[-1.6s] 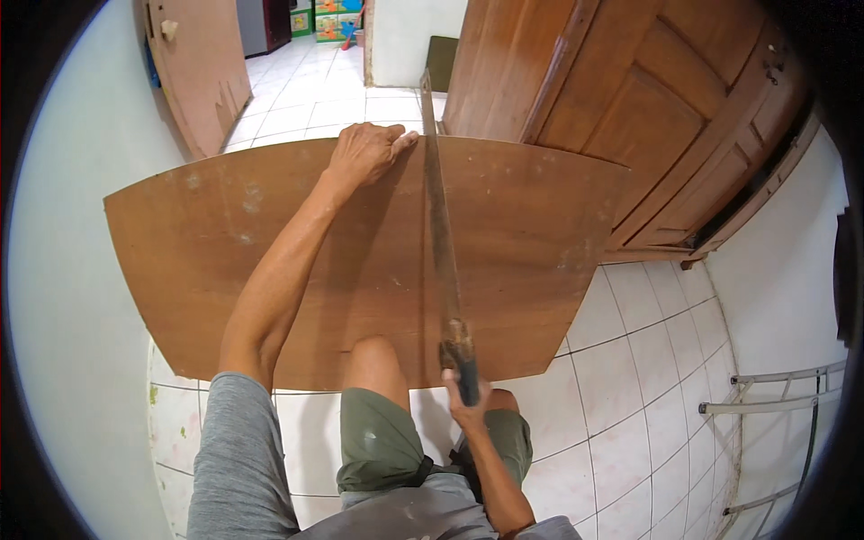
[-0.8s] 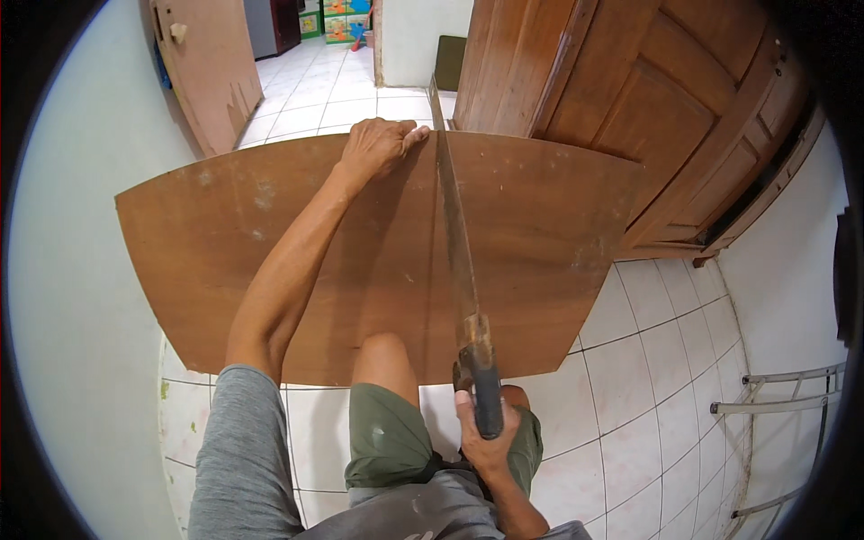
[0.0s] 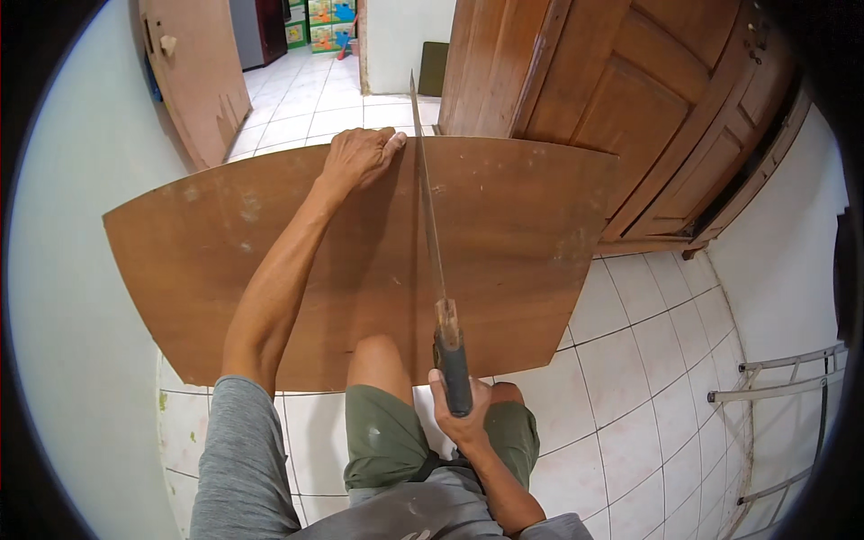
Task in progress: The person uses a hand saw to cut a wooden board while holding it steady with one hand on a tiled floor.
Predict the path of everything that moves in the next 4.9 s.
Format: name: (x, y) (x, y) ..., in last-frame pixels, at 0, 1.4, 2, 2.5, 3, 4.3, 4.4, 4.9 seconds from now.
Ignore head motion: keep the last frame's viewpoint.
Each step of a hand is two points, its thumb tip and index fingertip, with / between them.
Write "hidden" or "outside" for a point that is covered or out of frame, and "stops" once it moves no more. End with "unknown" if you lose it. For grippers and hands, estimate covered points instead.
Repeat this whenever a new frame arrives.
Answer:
brown plywood board: (378, 254) (389, 257) (387, 262) (377, 274) (367, 277) (365, 280) stops
hand saw with black handle: (439, 270) (451, 264) (423, 270) (426, 272) (413, 280) (425, 322) (415, 292) (416, 338)
left hand: (407, 135)/(390, 144) (407, 120)/(394, 133) (385, 150)/(370, 157) (380, 155)/(369, 148) (384, 150)/(370, 156) (378, 145)/(365, 152) (379, 148)/(365, 157) (369, 148)/(355, 157)
right hand: (435, 370)/(445, 391) (452, 356)/(457, 374) (426, 368)/(436, 381) (432, 363)/(437, 369) (406, 368)/(414, 379) (426, 419)/(429, 414) (416, 383)/(420, 386) (427, 447)/(429, 440)

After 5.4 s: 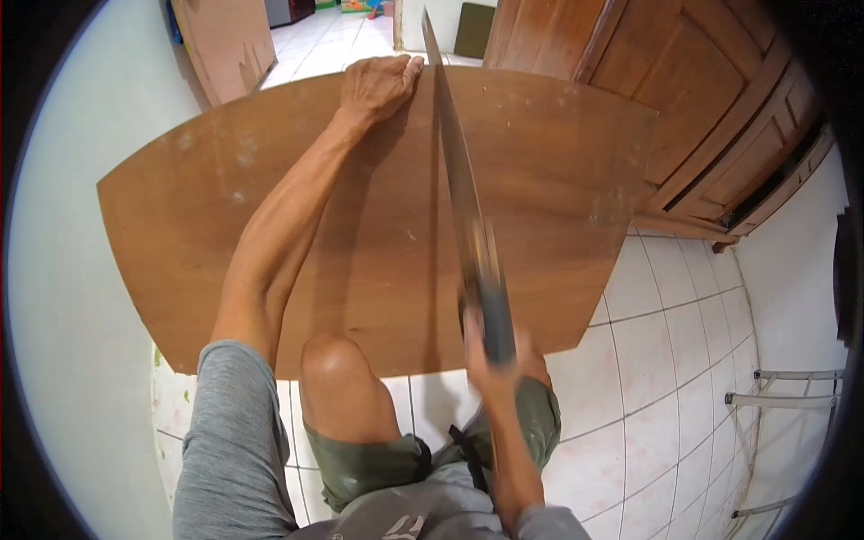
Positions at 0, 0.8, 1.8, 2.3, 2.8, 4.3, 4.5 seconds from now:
brown plywood board: (397, 216) (374, 228) (371, 231) (367, 236) (350, 240) (427, 156) (413, 107)
hand saw with black handle: (468, 209) (447, 182) (513, 172) (550, 79) outside (688, 402) (663, 407)
left hand: (422, 59)/(405, 71) (412, 61)/(395, 75) (411, 60)/(396, 78) (408, 62)/(396, 77) (403, 66)/(391, 73) outside unknown
right hand: (469, 323)/(474, 324) (436, 297)/(440, 302) (600, 262)/(600, 267) (676, 25)/(674, 40) unknown

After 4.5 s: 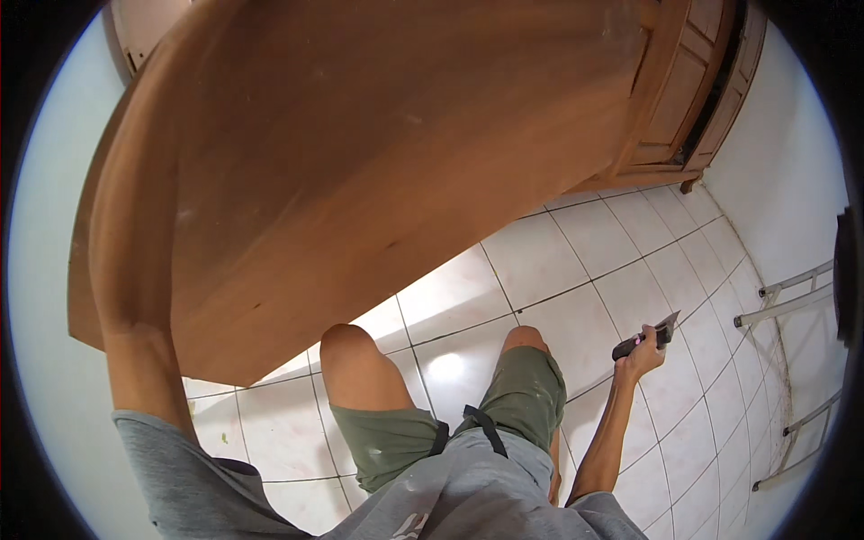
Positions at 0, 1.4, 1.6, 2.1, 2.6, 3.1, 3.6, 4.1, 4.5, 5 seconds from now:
brown plywood board: (365, 148) (481, 82) (493, 31) outside hidden hidden hidden hidden hidden hidden
hand saw with black handle: (651, 335) (661, 246) (661, 265) (751, 399) (782, 476) (743, 459) (784, 313) (811, 220) hidden hidden
right hand: (647, 324)/(651, 331) (650, 259)/(652, 262) (655, 289)/(657, 290) (754, 416)/(755, 409) unknown

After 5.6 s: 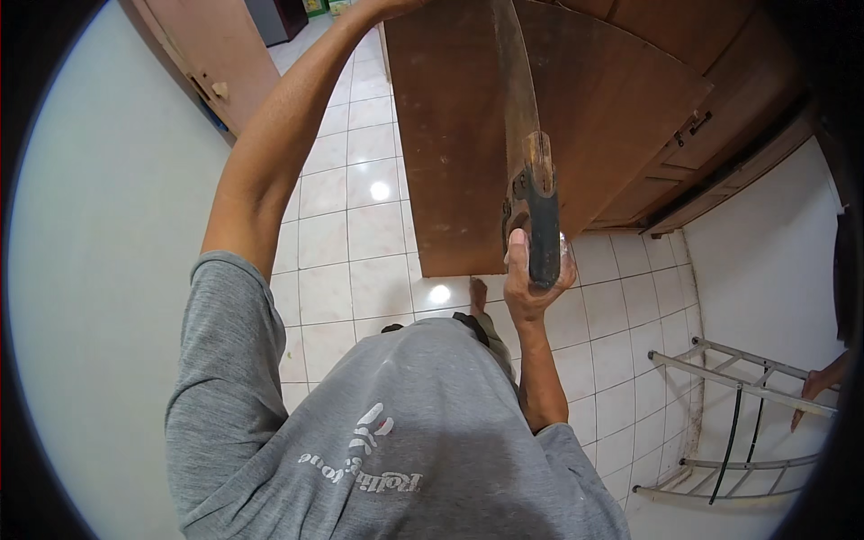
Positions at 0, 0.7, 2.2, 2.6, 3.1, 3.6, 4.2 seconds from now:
hand saw with black handle: (524, 128) (580, 151) (516, 275) (515, 270) (538, 250) (593, 232) (652, 176)
right hand: (519, 234)/(522, 247) (585, 297)/(589, 299) (554, 345)/(562, 358) (558, 338)/(565, 350) (593, 319)/(603, 329) (668, 333)/(690, 314) (769, 334)/(756, 317)

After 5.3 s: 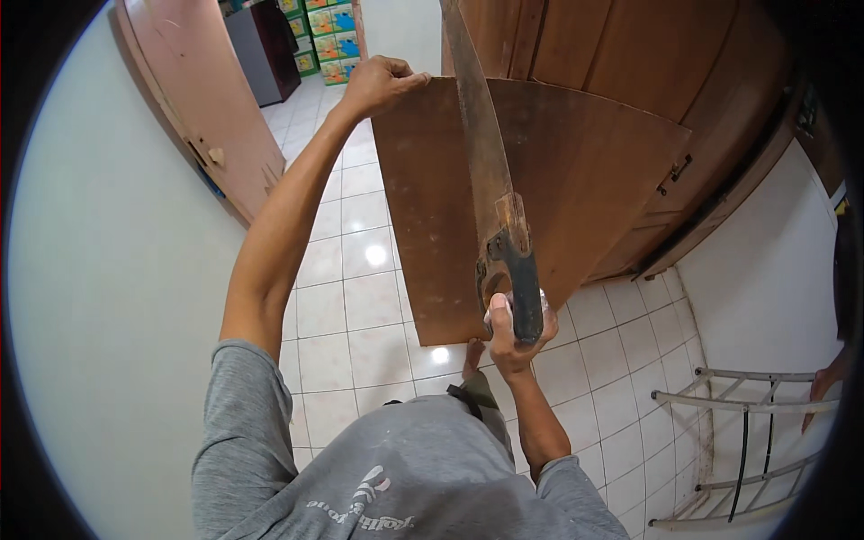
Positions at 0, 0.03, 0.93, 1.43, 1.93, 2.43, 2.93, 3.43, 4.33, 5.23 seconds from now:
brown plywood board: (513, 209) (514, 209) (503, 193) (508, 201) (491, 203) (485, 199) (481, 196) (503, 199) (507, 206) (509, 206)
hand saw with black handle: (491, 175) (489, 175) (471, 174) (452, 172) (454, 183) (453, 179) (463, 184) (446, 177) (444, 179) (452, 172)
right hand: (493, 300)/(503, 309) (489, 299)/(502, 307) (478, 280)/(482, 288) (447, 272)/(455, 282) (439, 262)/(445, 266) (437, 255)/(443, 253) (446, 258)/(453, 256) (438, 272)/(445, 274) (438, 277)/(443, 283) (446, 279)/(449, 286)

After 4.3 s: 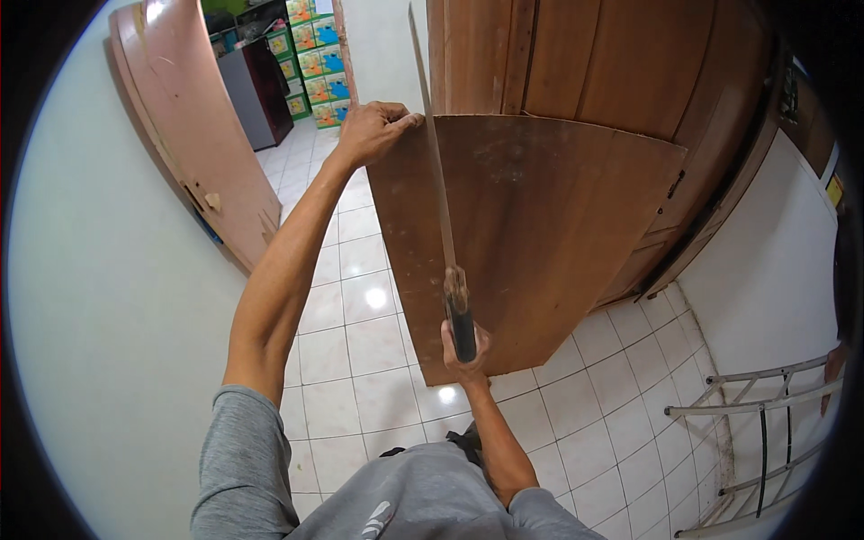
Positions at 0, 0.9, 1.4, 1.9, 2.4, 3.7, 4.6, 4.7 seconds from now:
hand saw with black handle: (445, 223) (454, 215) (451, 273) (475, 258) (448, 279) (465, 279) (468, 263) (474, 263)
left hand: (418, 117)/(409, 123) (426, 116)/(415, 118) (417, 120)/(408, 123) (424, 121)/(408, 127) (421, 117)/(404, 123) (411, 123)/(401, 127) (427, 148)/(402, 127) (424, 145)/(402, 130)
right hand: (446, 323)/(450, 329) (454, 326)/(457, 333) (452, 381)/(455, 388) (479, 373)/(486, 384) (454, 399)/(457, 408) (471, 400)/(477, 410) (472, 367)/(477, 378) (480, 379)/(486, 392)

